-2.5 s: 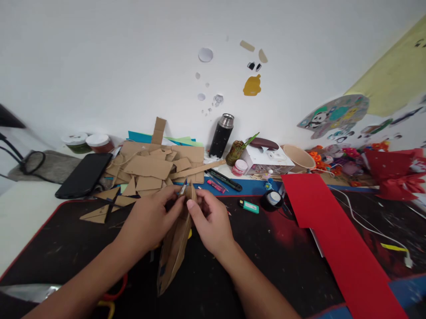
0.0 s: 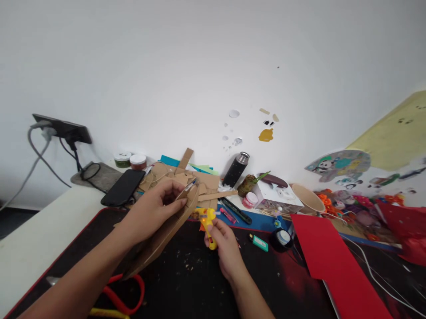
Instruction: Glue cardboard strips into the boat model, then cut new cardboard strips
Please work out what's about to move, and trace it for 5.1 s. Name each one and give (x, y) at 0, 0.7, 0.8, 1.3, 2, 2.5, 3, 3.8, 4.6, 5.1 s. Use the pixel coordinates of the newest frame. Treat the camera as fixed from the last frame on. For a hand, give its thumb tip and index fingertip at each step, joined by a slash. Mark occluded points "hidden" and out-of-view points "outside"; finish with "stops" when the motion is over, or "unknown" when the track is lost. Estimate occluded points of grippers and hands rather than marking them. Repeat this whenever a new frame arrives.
brown cardboard boat model: (165, 232) (168, 237) (168, 238) (166, 239) (169, 234) (169, 236) (167, 237) (165, 240) (163, 242) (159, 243)
yellow hot glue gun: (208, 222) (224, 220) (224, 220) (222, 221) (223, 222) (224, 225) (224, 225) (224, 226) (222, 227) (209, 236)
right hand: (205, 223)/(207, 230) (226, 215)/(211, 226) (226, 215)/(211, 227) (223, 218)/(209, 231) (221, 220)/(209, 235) (220, 224)/(211, 242) (219, 224)/(212, 246) (217, 224)/(213, 248) (214, 225)/(214, 251) (200, 236)/(208, 266)

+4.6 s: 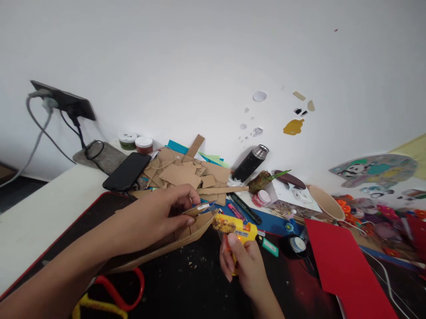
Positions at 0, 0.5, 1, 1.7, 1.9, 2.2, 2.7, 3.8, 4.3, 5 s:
brown cardboard boat model: (166, 245) (163, 245) (158, 238) (159, 244) (157, 244) (156, 245) (155, 246) (152, 246) (153, 246) (154, 242)
yellow hot glue gun: (235, 232) (218, 239) (232, 228) (228, 232) (227, 232) (226, 232) (225, 234) (223, 237) (222, 237) (225, 234)
left hand: (194, 217)/(196, 210) (188, 215)/(191, 209) (188, 214)/(186, 209) (186, 221)/(181, 220) (184, 221)/(179, 220) (183, 222)/(179, 221) (182, 221)/(180, 220) (178, 224)/(177, 222) (177, 225)/(177, 222) (182, 223)/(178, 220)
right hand: (228, 231)/(225, 258) (210, 241)/(215, 272) (229, 228)/(220, 253) (223, 232)/(215, 255) (220, 234)/(214, 253) (220, 234)/(216, 259) (217, 235)/(221, 266) (213, 238)/(222, 279) (214, 239)/(222, 278) (217, 236)/(224, 277)

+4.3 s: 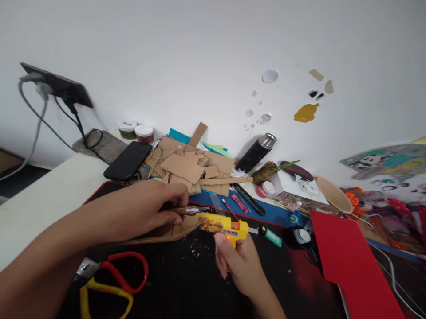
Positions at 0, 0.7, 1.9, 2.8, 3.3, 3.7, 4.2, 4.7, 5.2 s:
yellow hot glue gun: (225, 229) (228, 227) (232, 227) (234, 226) (234, 226) stops
right hand: (216, 231)/(224, 268) (220, 228)/(227, 268) (220, 229)/(226, 268) (222, 229)/(224, 267) stops

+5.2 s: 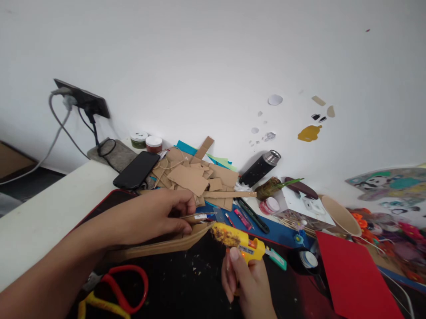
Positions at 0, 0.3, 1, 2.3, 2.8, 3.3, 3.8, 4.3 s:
brown cardboard boat model: (160, 245) (160, 245) (161, 247) (190, 256) (212, 264) (217, 267) (216, 271) (218, 276)
yellow hot glue gun: (240, 242) (240, 242) (240, 239) (216, 253) stops
left hand: (188, 226)/(186, 221) (187, 226)/(186, 221) (189, 228)/(188, 222) (217, 222)/(210, 215) (231, 235)/(222, 226) (229, 239)/(226, 225) (230, 241)/(227, 223) (231, 242)/(231, 226)
right hand: (229, 246)/(228, 290) (230, 245)/(229, 290) (231, 241)/(227, 278) (229, 233)/(220, 227) (234, 230)/(231, 241) (234, 232)/(235, 243) (233, 232)/(233, 241) (233, 234)/(231, 238)

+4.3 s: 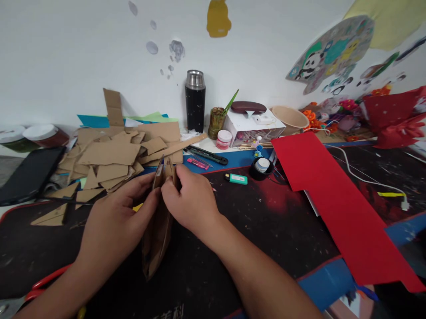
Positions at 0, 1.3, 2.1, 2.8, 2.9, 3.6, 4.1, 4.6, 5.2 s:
brown cardboard boat model: (157, 225) (152, 228) (151, 230) (151, 234) (151, 234) (150, 239) stops
left hand: (156, 188)/(163, 174) (151, 191)/(160, 181) (153, 192)/(159, 182) (154, 193)/(161, 184) (154, 193)/(161, 183) (155, 193)/(163, 188) stops

